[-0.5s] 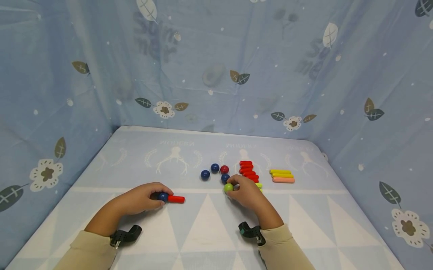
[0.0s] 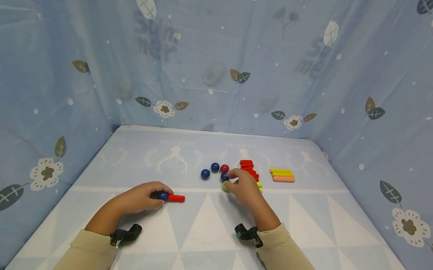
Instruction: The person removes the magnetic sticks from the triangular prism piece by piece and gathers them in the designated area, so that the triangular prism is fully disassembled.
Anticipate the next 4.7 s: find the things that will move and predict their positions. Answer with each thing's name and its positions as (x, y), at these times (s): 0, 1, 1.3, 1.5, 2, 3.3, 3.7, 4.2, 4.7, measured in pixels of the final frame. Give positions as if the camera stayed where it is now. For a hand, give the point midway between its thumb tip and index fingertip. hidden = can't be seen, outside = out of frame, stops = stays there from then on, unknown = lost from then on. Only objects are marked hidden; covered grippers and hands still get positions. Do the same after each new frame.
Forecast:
short red magnetic stick: (177, 199) (177, 201) (177, 196) (177, 194) (183, 196) (236, 184) (250, 186) (255, 193) (256, 195)
right hand: (222, 181) (178, 205) (179, 198) (176, 196) (182, 197) (236, 185) (250, 188) (256, 194) (256, 193)

